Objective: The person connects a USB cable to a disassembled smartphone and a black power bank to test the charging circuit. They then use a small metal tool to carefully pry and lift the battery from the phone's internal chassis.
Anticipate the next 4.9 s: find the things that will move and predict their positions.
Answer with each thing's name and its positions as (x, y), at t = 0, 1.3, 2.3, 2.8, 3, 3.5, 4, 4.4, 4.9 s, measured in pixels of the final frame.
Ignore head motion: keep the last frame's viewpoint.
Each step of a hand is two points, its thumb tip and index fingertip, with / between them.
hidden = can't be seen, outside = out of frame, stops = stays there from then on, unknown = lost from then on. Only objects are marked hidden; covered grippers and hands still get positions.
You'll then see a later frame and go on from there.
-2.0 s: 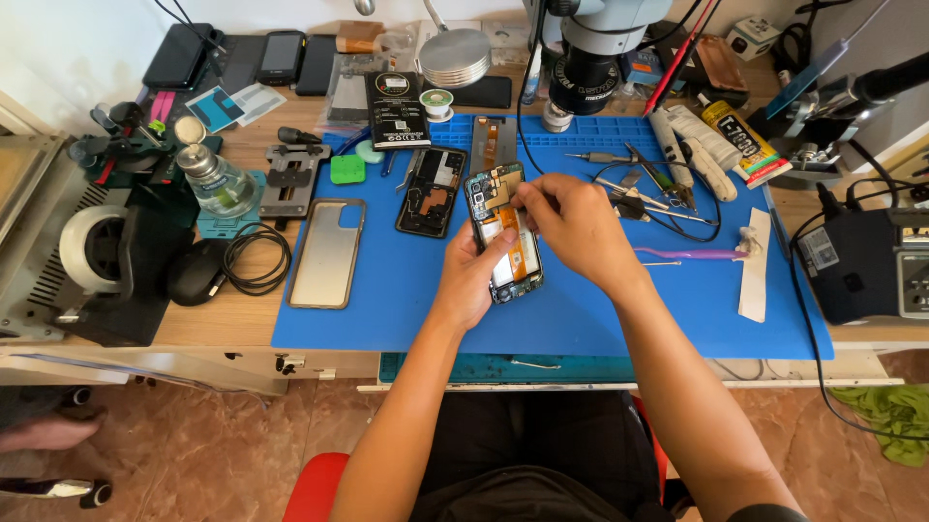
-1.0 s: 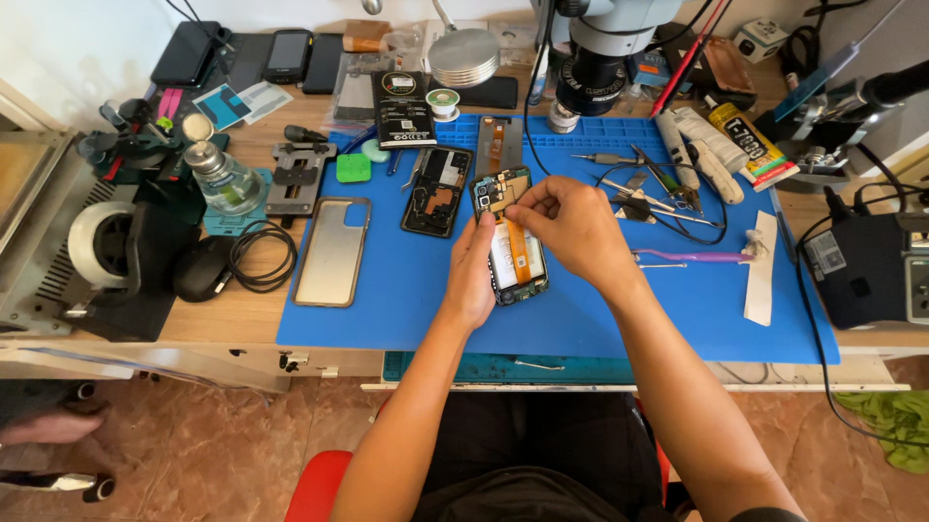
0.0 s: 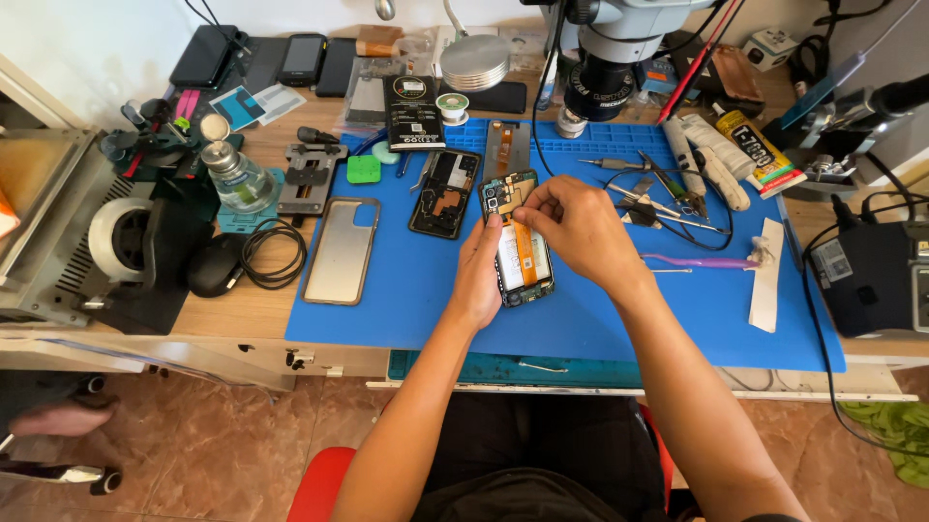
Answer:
opened smartphone chassis with battery: (517, 239) (495, 231) (494, 231) (495, 231) (496, 230) (497, 228) (492, 220) stops
display panel with orange flex cable: (524, 249) (504, 237) (504, 235) (505, 235) (507, 236) (505, 231) (502, 226) (505, 228) (494, 233)
small phone circuit board: (508, 191) (477, 187) (477, 187) (477, 186) (475, 186) (471, 186) stops
left hand: (510, 212)/(512, 198) (472, 208)/(485, 192) (474, 207)/(489, 193) (475, 207)/(486, 191) (468, 207)/(488, 191) (457, 208)/(484, 184) (433, 214)/(472, 179) (438, 212)/(466, 181) (444, 217)/(479, 190)
right hand: (522, 213)/(530, 212) (530, 270)/(538, 268) (524, 269)/(541, 272) (525, 268)/(542, 270) (543, 264)/(540, 245) (529, 264)/(542, 228) (490, 274)/(527, 227) stops

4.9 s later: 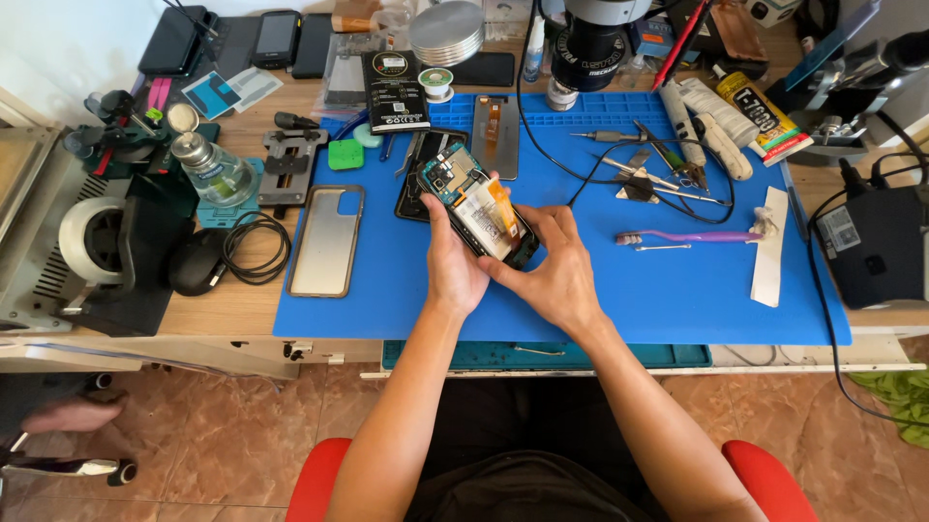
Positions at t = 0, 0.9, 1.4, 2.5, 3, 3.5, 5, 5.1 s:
opened smartphone chassis with battery: (478, 204) (483, 204) (488, 173) (468, 152) (488, 144) (533, 218) (523, 226) (523, 223)
display panel with orange flex cable: (480, 216) (460, 225) (467, 223) (485, 230) (487, 228) (362, 130) (350, 90) (350, 90)
small phone circuit board: (447, 168) (451, 164) (458, 133) (431, 115) (453, 106) (494, 186) stops
left hand: (426, 202)/(464, 171) (422, 192)/(471, 172) (429, 188)/(474, 168) (537, 241)/(500, 174) (508, 226)/(484, 187) (370, 122)/(346, 110) (325, 46)/(308, 34) (339, 112)/(330, 97)
right hand: (478, 265)/(516, 212) (484, 262)/(524, 212) (492, 229)/(528, 185) (475, 203)/(511, 169) (487, 197)/(530, 159) (538, 264)/(565, 218) (531, 272)/(558, 217) (531, 275)/(561, 220)

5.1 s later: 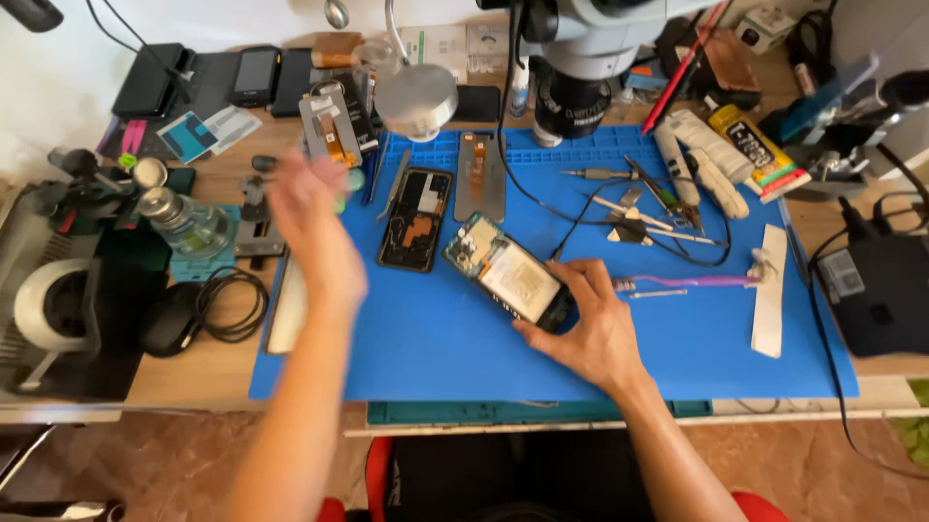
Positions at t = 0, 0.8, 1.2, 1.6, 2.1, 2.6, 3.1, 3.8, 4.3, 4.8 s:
opened smartphone chassis with battery: (509, 273) (500, 271) (498, 273) (505, 280) (505, 282) (443, 261) (446, 259) (470, 245) stops
small phone circuit board: (473, 242) (480, 241) (475, 242) (481, 239) (480, 238) (492, 215) (490, 220) (507, 218) stops
left hand: (307, 171)/(299, 152) (508, 282)/(501, 256) (508, 280)/(505, 263) (509, 280)/(503, 267) (505, 283)/(483, 236) (436, 282)/(401, 262) (441, 283)/(405, 258) (473, 272)/(462, 227) (468, 271)/(451, 223) (465, 276)/(455, 227)
right hand: (518, 328)/(549, 269) (520, 243)/(512, 218) (503, 233)/(503, 219) (500, 223)/(498, 217) (507, 219)/(503, 213) (521, 208)/(521, 204) (518, 215)/(520, 209) (521, 305)/(527, 276) (644, 277)/(637, 264) (662, 267)/(658, 265)

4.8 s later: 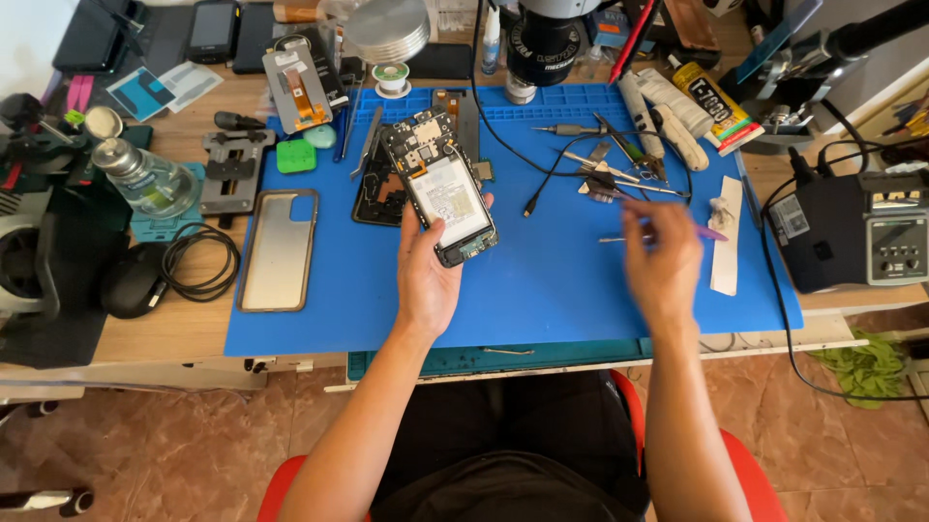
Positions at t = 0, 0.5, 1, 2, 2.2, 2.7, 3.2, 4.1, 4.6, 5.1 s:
double-ended metal spudger: (640, 186) (640, 186) (640, 186) (640, 186) (640, 186) (640, 186) (640, 186) (640, 186) (640, 194) (685, 168)
right hand: (629, 215)/(625, 212) (546, 251)/(542, 246) (547, 256)/(546, 248) (577, 135)/(564, 124) (595, 147)/(598, 137) (625, 171)/(632, 166) (635, 194)/(639, 187) (677, 171)/(678, 167) (667, 203)/(675, 194) (723, 153)/(724, 148)

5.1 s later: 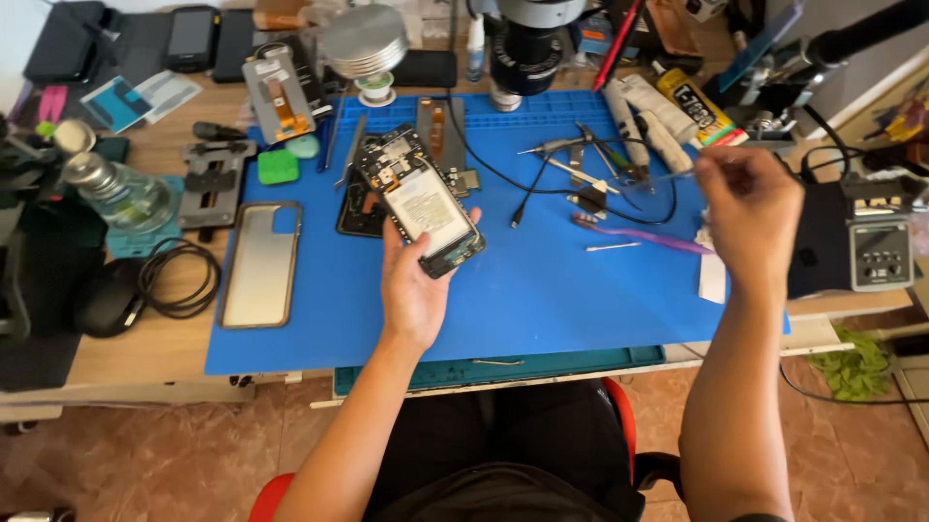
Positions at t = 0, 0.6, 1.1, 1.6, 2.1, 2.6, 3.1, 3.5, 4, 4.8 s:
opened smartphone chassis with battery: (420, 202) (413, 200) (423, 200) (414, 203) (414, 211) (465, 225) (474, 283) (460, 274) (468, 278) (470, 281)
double-ended metal spudger: (668, 177) (605, 211) (561, 284) (526, 284) (548, 294) (601, 248) (593, 241) (520, 243) (522, 254) (522, 254)
silver precision knife: (584, 175) (584, 175) (584, 175) (584, 175) (584, 175) (584, 175) (584, 175) (584, 175) (572, 167) (616, 206)
left hand: (427, 233)/(405, 186) (443, 240)/(400, 183) (401, 222)/(407, 182) (388, 221)/(395, 182) (440, 230)/(406, 187) (447, 247)/(426, 195) (482, 263)/(478, 226) (458, 249)/(446, 218) (463, 250)/(452, 218) (475, 259)/(463, 222)
right hand: (705, 162)/(706, 157) (563, 233)/(573, 237) (504, 261)/(500, 248) (474, 259)/(474, 243) (532, 242)/(518, 217) (539, 215)/(532, 192) (538, 196)/(520, 178) (511, 253)/(537, 266) (578, 176)/(589, 167) (576, 229)/(580, 225)

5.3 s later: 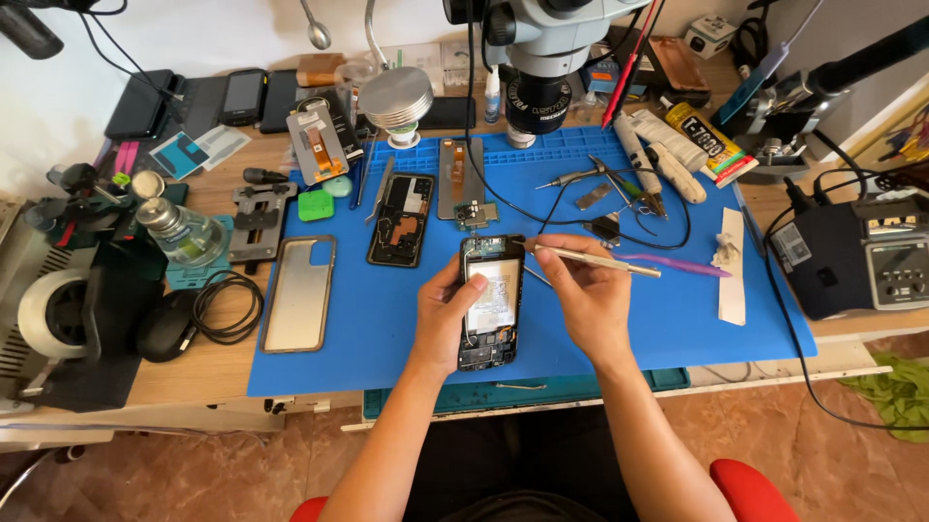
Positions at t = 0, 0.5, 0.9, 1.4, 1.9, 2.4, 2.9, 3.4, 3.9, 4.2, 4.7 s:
opened smartphone chassis with battery: (491, 302) (491, 303) (492, 302) (491, 303) (489, 301) (489, 301) (491, 302) (491, 304) (487, 301) (491, 274) (489, 273)
silver precision knife: (592, 260) (587, 260) (587, 262) (580, 275) (561, 294) (555, 304) (559, 288) (567, 264) (557, 261) (562, 240) (557, 237)
left hand: (497, 283)/(491, 251) (494, 283)/(490, 251) (491, 282)/(490, 253) (493, 281)/(490, 250) (490, 276)/(487, 247) (490, 274)/(486, 243) (492, 274)/(487, 243) (492, 283)/(480, 235) (492, 262)/(479, 229) (488, 237)/(489, 214) (492, 232)/(493, 207)
right hand: (536, 253)/(540, 240) (530, 254)/(535, 242) (532, 255)/(537, 243) (525, 262)/(530, 256) (519, 269)/(527, 260) (513, 270)/(517, 269) (518, 269)/(525, 265) (532, 259)/(531, 249) (529, 252)/(524, 245) (536, 232)/(530, 226) (536, 232)/(526, 226)

